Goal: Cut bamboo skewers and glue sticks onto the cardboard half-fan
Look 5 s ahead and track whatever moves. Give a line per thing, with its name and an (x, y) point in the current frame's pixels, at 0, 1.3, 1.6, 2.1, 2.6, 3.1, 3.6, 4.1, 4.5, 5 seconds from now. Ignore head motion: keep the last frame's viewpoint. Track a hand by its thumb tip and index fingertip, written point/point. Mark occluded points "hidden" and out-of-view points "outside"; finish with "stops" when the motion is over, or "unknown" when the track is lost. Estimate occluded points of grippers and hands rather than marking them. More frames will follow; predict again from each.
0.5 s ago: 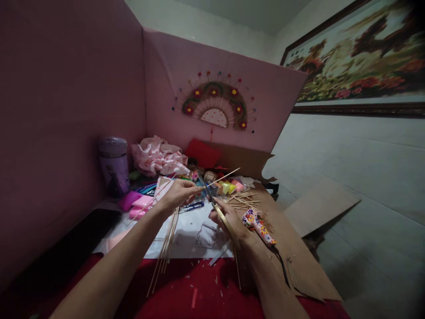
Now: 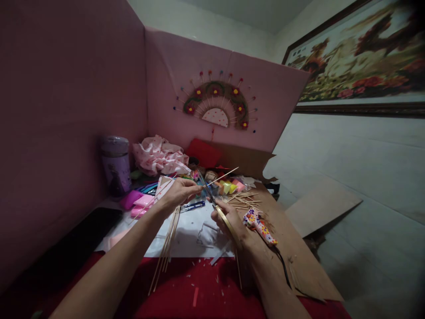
gold-handled scissors: (215, 205) (215, 203) (215, 204) (213, 204) (213, 205) (212, 204) (213, 205) (211, 207) (204, 217) (206, 219)
bamboo skewer: (207, 184) (208, 183) (207, 183) (206, 183) (206, 183) (206, 183) (206, 185) (189, 174) (194, 176) (211, 192)
left hand: (205, 187)/(200, 196) (200, 187)/(198, 195) (200, 186)/(197, 194) (199, 187)/(196, 195) (199, 188)/(198, 196) (199, 187)/(197, 195) (199, 189)/(198, 197) (187, 178)/(187, 185) (194, 179)/(193, 186) (206, 194)/(202, 199)
right hand: (210, 212)/(205, 202) (207, 212)/(206, 200) (207, 214)/(206, 206) (204, 214)/(205, 202) (203, 214)/(205, 206) (203, 214)/(205, 201) (202, 215)/(204, 204) (202, 215)/(209, 205) (210, 223)/(208, 219) (224, 200)/(222, 192)

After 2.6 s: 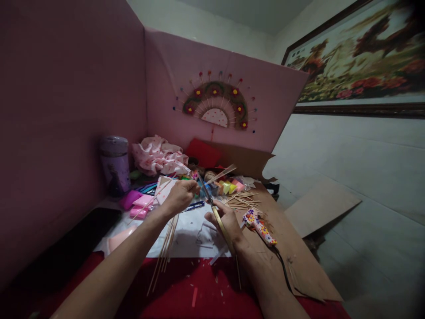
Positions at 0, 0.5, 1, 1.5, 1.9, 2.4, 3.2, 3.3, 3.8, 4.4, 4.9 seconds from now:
gold-handled scissors: (212, 205) (212, 204) (212, 205) (210, 207) (203, 217) stops
bamboo skewer: (205, 183) (205, 183) (205, 185) (188, 174) (194, 176) (210, 193) (211, 199) (211, 200) (204, 203) (203, 195) (187, 175)
left hand: (198, 188)/(197, 196) (198, 187)/(196, 195) (198, 189)/(197, 197) (186, 178)/(186, 185) (193, 179)/(192, 186) (206, 194)/(201, 199) (209, 201)/(200, 208) (209, 201)/(201, 207) (204, 205)/(199, 210) (202, 195)/(200, 201) (187, 166)/(188, 175)
right hand: (202, 214)/(204, 206) (202, 214)/(204, 202) (201, 215)/(203, 204) (201, 215)/(208, 205) (209, 223)/(207, 219) (223, 200)/(221, 192) (223, 203)/(216, 201) (220, 203)/(214, 202) (220, 210)/(214, 212) (232, 204)/(228, 200) (215, 205)/(213, 205)

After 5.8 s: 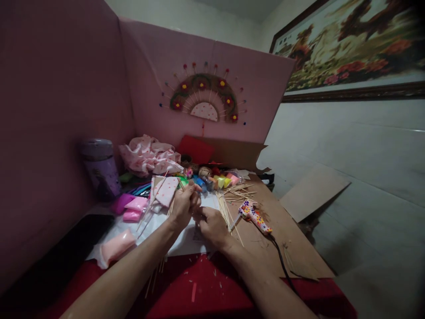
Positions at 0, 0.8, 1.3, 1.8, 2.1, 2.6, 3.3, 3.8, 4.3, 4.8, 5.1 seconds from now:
bamboo skewer: (182, 187) (198, 185) (196, 185) (202, 187) (195, 183) (198, 184) (196, 193) (193, 197) (197, 193) (202, 192) (202, 191)
short bamboo skewer: (160, 184) (160, 184) (160, 184) (160, 184) (160, 184) (160, 184) (160, 184) (164, 178) (178, 162) (179, 176) (182, 173)
left hand: (196, 181)/(199, 190) (205, 193)/(204, 199) (200, 192)/(201, 199) (204, 194)/(204, 203) (199, 190)/(202, 197) (201, 193)/(202, 199) (172, 185)/(171, 184) (159, 189)/(159, 187) (167, 173)/(170, 172) (185, 171)/(180, 176) (189, 176)/(183, 181)
right hand: (196, 216)/(193, 219) (203, 208)/(200, 216) (230, 190)/(227, 200) (234, 239)/(230, 237) (230, 216)/(229, 222) (201, 201)/(197, 203) (197, 211)/(193, 212) (197, 212)/(193, 214) (198, 209)/(195, 210) (202, 205)/(199, 206) (199, 207)/(197, 208)

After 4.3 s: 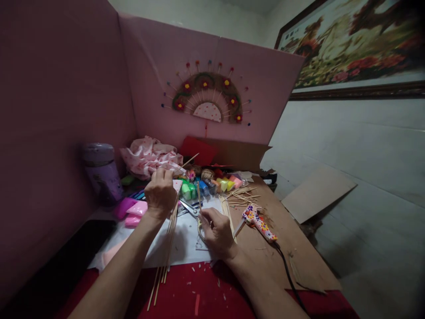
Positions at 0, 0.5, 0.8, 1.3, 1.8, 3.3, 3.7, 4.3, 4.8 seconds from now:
short bamboo skewer: (181, 167) (184, 186) (187, 182) (191, 190) (191, 186) (253, 186) hidden hidden hidden
left hand: (170, 178)/(172, 176) (188, 177)/(183, 182) (193, 182)/(186, 186) (197, 185)/(192, 189) (197, 189)/(192, 189) (238, 188)/(241, 189) (208, 166)/(211, 165) (173, 204)/(175, 204) (163, 196)/(165, 194)

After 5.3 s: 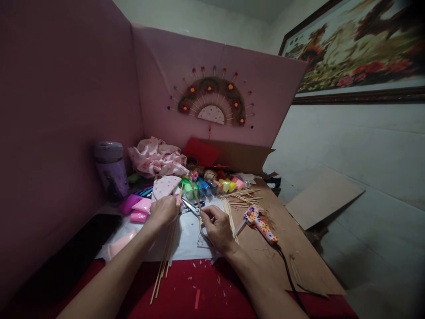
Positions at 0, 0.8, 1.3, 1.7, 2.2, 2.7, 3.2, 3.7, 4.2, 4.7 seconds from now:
bamboo skewer: (198, 200) (203, 194) (204, 195) (205, 198) (201, 198) (201, 198) (201, 199) (223, 195) hidden hidden
long bamboo skewer: (177, 208) (161, 168) (189, 181) (184, 179) (200, 180) (202, 178) (199, 179) (199, 180) (201, 179) (195, 176)
left hand: (181, 203)/(174, 207) (167, 173)/(165, 180) (192, 194)/(192, 196) (190, 194)/(188, 195) (198, 201)/(196, 205) stops
right hand: (203, 212)/(200, 217) (203, 210)/(202, 215) (200, 214)/(199, 219) (198, 216)/(198, 222) (199, 217)/(196, 222) (199, 217)/(195, 222) (199, 218)/(196, 222) (230, 210)/(228, 208) (227, 207)/(230, 213) (207, 208)/(204, 214)

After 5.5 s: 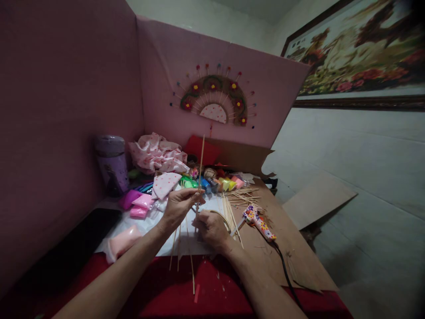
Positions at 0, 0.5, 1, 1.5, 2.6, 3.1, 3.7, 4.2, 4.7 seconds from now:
gold-handled scissors: (212, 219) (212, 219) (202, 216) (213, 205) (209, 202) stops
long bamboo skewer: (200, 178) (196, 177) (192, 178) (183, 174) (199, 186) stops
left hand: (203, 193)/(204, 193) (200, 193)/(200, 194) (196, 190)/(197, 194) (191, 184)/(189, 187) (199, 190)/(194, 200) (199, 191)/(193, 202) (193, 191)/(191, 201) (192, 191)/(189, 200) (193, 191)/(185, 202)
right hand: (194, 222)/(196, 229) (200, 210)/(199, 218) (208, 224)/(206, 215) (211, 216)/(214, 206) (205, 218)/(209, 204) (205, 219)/(205, 208) (199, 219)/(201, 209) stops

